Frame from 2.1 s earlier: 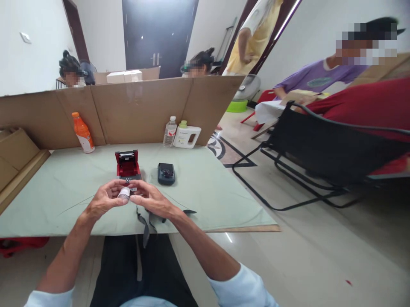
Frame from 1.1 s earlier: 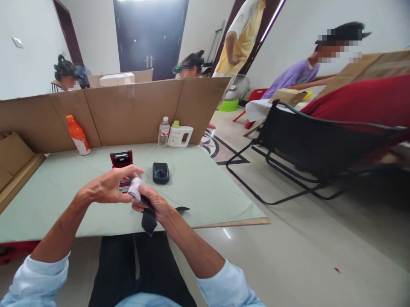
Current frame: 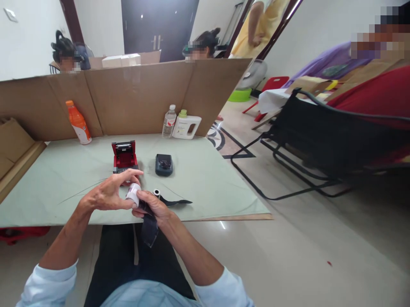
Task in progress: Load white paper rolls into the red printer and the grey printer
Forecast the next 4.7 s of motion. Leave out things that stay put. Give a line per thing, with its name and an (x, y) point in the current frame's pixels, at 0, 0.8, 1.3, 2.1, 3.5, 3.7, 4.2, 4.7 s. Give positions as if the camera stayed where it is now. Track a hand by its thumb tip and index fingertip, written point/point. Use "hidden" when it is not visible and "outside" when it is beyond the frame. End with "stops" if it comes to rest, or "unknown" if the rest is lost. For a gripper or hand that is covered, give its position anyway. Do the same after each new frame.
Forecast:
white paper roll with dark tail: (133, 194) (139, 188) (137, 190) (139, 193) (136, 199) (135, 203) (140, 197) (138, 199)
left hand: (132, 205)/(146, 177) (140, 197)/(143, 169) (137, 199)/(146, 177) (135, 203)/(144, 179) (130, 206)/(146, 187) (130, 201)/(147, 192) (137, 208)/(147, 180) (142, 218)/(139, 179)
right hand: (137, 191)/(133, 201) (143, 185)/(140, 195) (137, 189)/(139, 197) (140, 191)/(142, 201) (133, 198)/(137, 206) (133, 196)/(135, 200) (142, 196)/(140, 202) (142, 198)/(137, 205)

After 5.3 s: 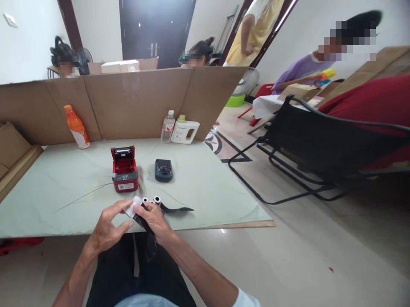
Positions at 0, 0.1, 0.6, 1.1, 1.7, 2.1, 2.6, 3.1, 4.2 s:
red printer with black lid: (125, 171) (125, 171) (125, 171) (125, 171) (125, 171) (125, 171) (125, 168) (125, 170) (114, 170)
white paper roll with dark tail: (133, 208) (130, 205) (122, 165) (124, 166) (124, 163) (124, 168) (125, 169) hidden hidden
left hand: (133, 218)/(135, 201) (126, 213)/(132, 200) (115, 167)/(124, 163) (117, 166)/(123, 162) (116, 165)/(121, 162) (110, 163)/(116, 160) (108, 162)/(115, 150) (116, 185)/(118, 171) (111, 184)/(105, 165)
right hand: (132, 205)/(132, 211) (129, 202)/(129, 209) (124, 178)/(124, 169) (127, 180)/(124, 176) (127, 180)/(124, 176) (124, 190)/(119, 183) (126, 197)/(122, 186) (137, 192)/(132, 184) (119, 187)/(116, 172)

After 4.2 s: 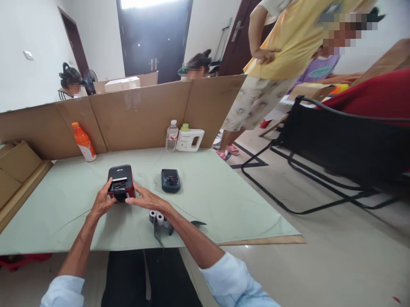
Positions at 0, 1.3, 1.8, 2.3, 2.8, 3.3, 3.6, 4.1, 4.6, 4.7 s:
red printer with black lid: (120, 182) (98, 186) stops
small grey printer: (170, 180) (172, 177) (140, 181) (136, 183) stops
left hand: (118, 196)/(112, 177) (169, 189)/(167, 178) (137, 193)/(133, 180) (126, 182)/(127, 181) (129, 181)/(127, 181) (129, 182)/(127, 182) (129, 183)/(127, 182) (128, 182)/(128, 180) (132, 182)/(131, 172) (133, 182)/(131, 173)

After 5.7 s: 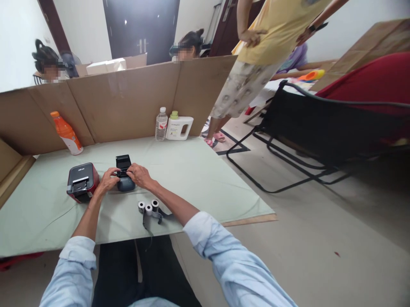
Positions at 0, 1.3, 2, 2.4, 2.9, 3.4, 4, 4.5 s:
small white paper roll with dark tail: (142, 206) hidden (139, 204) (126, 198) (126, 185) (124, 173) stops
left hand: (118, 177)/(120, 171) (162, 204)/(169, 198) (138, 211)/(147, 202) (127, 203)/(134, 197) (121, 186)/(126, 179) (118, 174)/(124, 168) (120, 174)/(123, 168) (122, 172)/(125, 169)
right hand: (127, 173)/(125, 174) (168, 206)/(162, 199) (159, 208)/(156, 199) (156, 195)/(153, 191) (131, 203)/(131, 186) (130, 185)/(126, 184) stops

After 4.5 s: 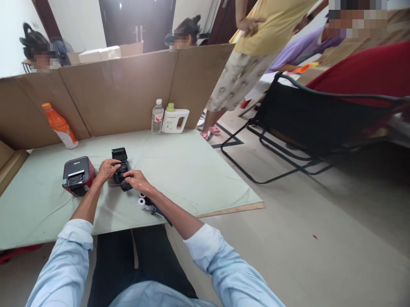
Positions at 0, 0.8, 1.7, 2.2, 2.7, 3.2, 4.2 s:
red printer with black lid: (78, 176) (78, 176) (78, 176) (78, 176) (78, 176) (78, 176) (91, 176)
small grey printer: (120, 167) (120, 169) (121, 171) (121, 171) (154, 164) stops
left hand: (117, 166)/(121, 163) (115, 161)/(114, 150) (118, 185)/(119, 165) (120, 183)/(120, 164) (151, 176)/(153, 158) (156, 177)/(157, 159) (89, 177)/(88, 173)

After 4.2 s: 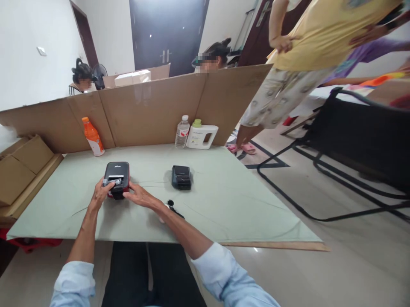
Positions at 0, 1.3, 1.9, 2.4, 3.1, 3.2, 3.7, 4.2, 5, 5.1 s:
red printer with black lid: (117, 180) (143, 179) (143, 175) stops
white paper roll with dark tail: hidden hidden hidden (144, 175) (135, 168) (130, 171) (104, 187) (113, 187) (212, 197) (198, 201)
left hand: (116, 181)/(113, 177) (134, 191)/(135, 182) (134, 189)/(135, 177) (138, 176)/(142, 177) (136, 170)/(137, 170) (129, 172)/(133, 169) (102, 188)/(108, 186) (110, 190)/(117, 189) (161, 214)/(164, 193) (161, 222)/(163, 199)

